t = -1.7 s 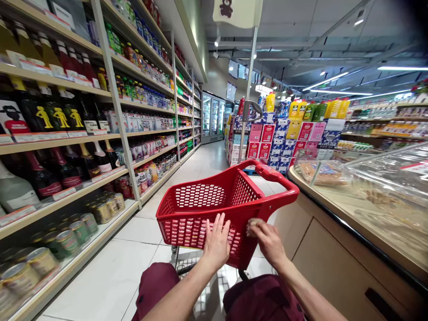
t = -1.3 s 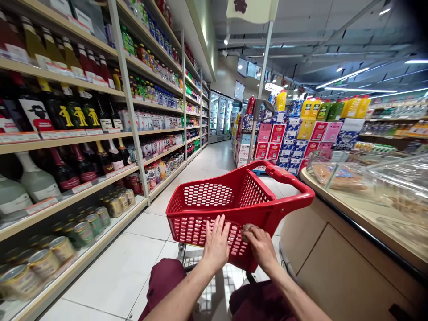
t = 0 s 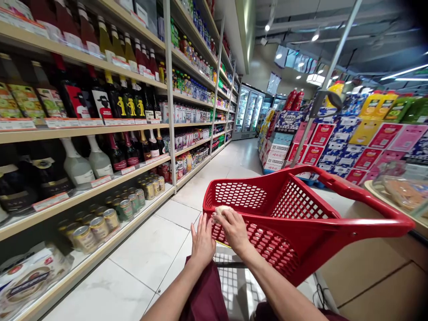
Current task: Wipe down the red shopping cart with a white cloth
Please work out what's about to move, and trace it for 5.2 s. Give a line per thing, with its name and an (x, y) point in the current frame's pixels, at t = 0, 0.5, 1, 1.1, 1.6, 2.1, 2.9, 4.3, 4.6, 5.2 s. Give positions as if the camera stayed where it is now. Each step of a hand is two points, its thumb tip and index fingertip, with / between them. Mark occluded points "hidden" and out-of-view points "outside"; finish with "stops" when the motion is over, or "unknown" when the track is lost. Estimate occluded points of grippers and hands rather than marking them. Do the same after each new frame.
white cloth: (221, 213) (212, 225) (257, 213) (270, 213) (311, 212) (351, 218) (343, 238) (259, 215) (241, 226) (213, 226)
left hand: (209, 239)/(212, 219) (201, 238)/(203, 219) (220, 227)/(221, 208) (229, 229)/(229, 209) (259, 235)/(261, 213) (276, 240)/(277, 217) (288, 253)/(295, 232) (244, 248)/(246, 226) (222, 245)/(226, 224) (202, 242)/(205, 222)
right hand: (223, 228)/(218, 221) (211, 229)/(207, 224) (263, 218)/(254, 209) (275, 220)/(266, 209) (321, 219)/(311, 207) (376, 229)/(358, 214) (353, 251)/(340, 240) (262, 233)/(255, 226) (242, 236)/(236, 231) (212, 230)/(210, 228)

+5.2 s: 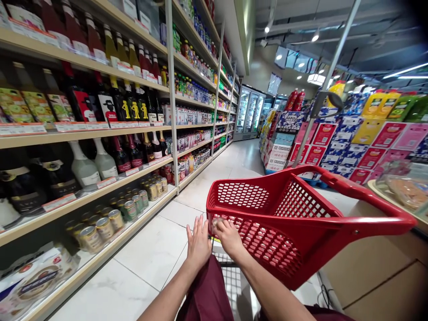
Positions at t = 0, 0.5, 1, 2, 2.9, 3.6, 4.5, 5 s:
white cloth: (216, 225) (244, 228) (270, 217) (312, 214) (399, 208) (356, 211) (363, 219) (355, 211)
left hand: (205, 240)/(207, 221) (226, 241)/(229, 220) (249, 241)/(252, 222) (267, 237)/(272, 215) (285, 241)/(283, 215) stops
right hand: (215, 229)/(212, 227) (246, 233)/(240, 229) (275, 234)/(268, 227) (319, 220)/(307, 209) (394, 213)/(379, 202) (364, 218)/(347, 202) (367, 241)/(357, 227) (355, 217)/(344, 205)

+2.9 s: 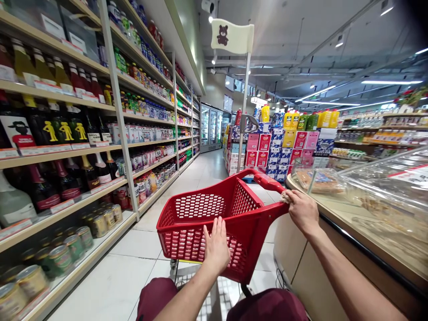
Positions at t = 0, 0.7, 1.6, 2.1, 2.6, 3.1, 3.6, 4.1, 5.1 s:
white cloth: (286, 197) (265, 205) (270, 211) (264, 206) (249, 207) (232, 208) (200, 221) (171, 228) (179, 228)
left hand: (225, 246)/(223, 222) (223, 247)/(223, 223) (224, 247)/(224, 224) (224, 247)/(223, 224) (215, 246)/(216, 223) (226, 231)/(223, 210) (200, 229)/(206, 216) (171, 235)/(176, 222) (173, 238)/(177, 224)
right hand: (284, 201)/(278, 196) (270, 210)/(260, 200) (273, 227)/(267, 218) (264, 211)/(258, 203) (254, 212)/(248, 205) (230, 210)/(231, 200) (240, 213)/(240, 202) (224, 221)/(223, 216) (225, 225)/(222, 219)

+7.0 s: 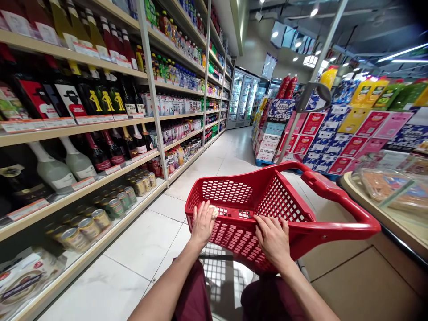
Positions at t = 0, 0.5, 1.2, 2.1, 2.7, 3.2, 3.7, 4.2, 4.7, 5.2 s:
white cloth: (213, 213) (215, 210) (224, 212) (220, 210) (218, 209) (243, 206) (240, 205) (231, 204) (264, 205) (295, 202)
left hand: (208, 218)/(212, 209) (206, 216)/(211, 207) (213, 220)/(220, 210) (214, 218)/(220, 206) (213, 216)/(216, 204) (234, 211)/(241, 202) (240, 211)/(243, 200) (218, 216)/(218, 199) (232, 222)/(234, 203) (232, 223)/(233, 203)
right hand: (258, 225)/(254, 216) (257, 221)/(253, 213) (257, 223)/(254, 214) (260, 223)/(255, 214) (259, 222)/(253, 213) (258, 216)/(252, 205) (257, 214)/(251, 202) (233, 207)/(228, 202) (269, 209)/(260, 203) (302, 207)/(295, 201)

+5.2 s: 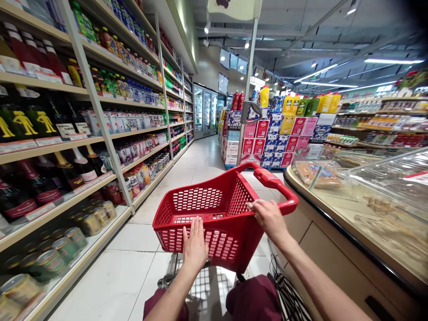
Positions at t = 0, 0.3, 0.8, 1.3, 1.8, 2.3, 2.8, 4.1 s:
white cloth: (253, 206) (258, 204) (286, 207) (281, 206) (278, 201) (251, 243) (206, 250) (200, 221)
left hand: (202, 242)/(202, 220) (203, 243)/(201, 220) (203, 242)/(202, 220) (203, 242)/(202, 220) (204, 243)/(203, 221) (203, 248)/(201, 226) (177, 273)/(176, 248) (171, 246)/(171, 224)
right hand: (258, 210)/(253, 205) (256, 209)/(252, 206) (290, 199)/(285, 197) (284, 210)/(283, 198) (276, 212)/(270, 202) (257, 245)/(248, 240) (204, 257)/(199, 253) (207, 224)/(201, 220)

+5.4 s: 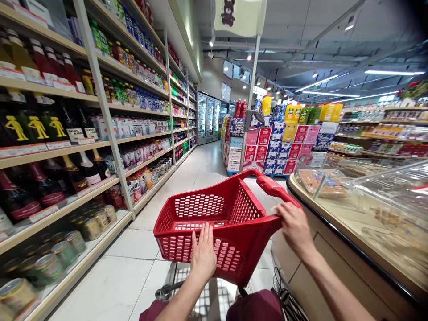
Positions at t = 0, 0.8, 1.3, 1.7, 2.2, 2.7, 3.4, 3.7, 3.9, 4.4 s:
red shopping cart: (221, 226) (223, 220) (225, 219) (231, 214) (239, 209) (244, 212) (238, 206) (234, 206) (234, 211) (234, 211)
white cloth: (277, 210) (279, 199) (245, 207) (235, 217) (242, 229) (259, 237) (244, 229) (236, 232) (253, 236) (256, 254)
left hand: (211, 251)/(211, 227) (202, 244)/(199, 222) (198, 251)/(194, 227) (206, 260)/(202, 232) (214, 251)/(215, 230) (224, 250)/(225, 228) (225, 254)/(230, 231) (225, 258)/(227, 232) (221, 263)/(226, 236) (215, 267)/(220, 239)
right hand: (281, 218)/(272, 208) (282, 202)/(275, 196) (245, 211)/(238, 206) (237, 225)/(228, 218) (245, 241)/(238, 231) (262, 245)/(254, 232) (251, 243)/(242, 230) (246, 246)/(236, 232) (255, 250)/(247, 233) (261, 268)/(252, 256)

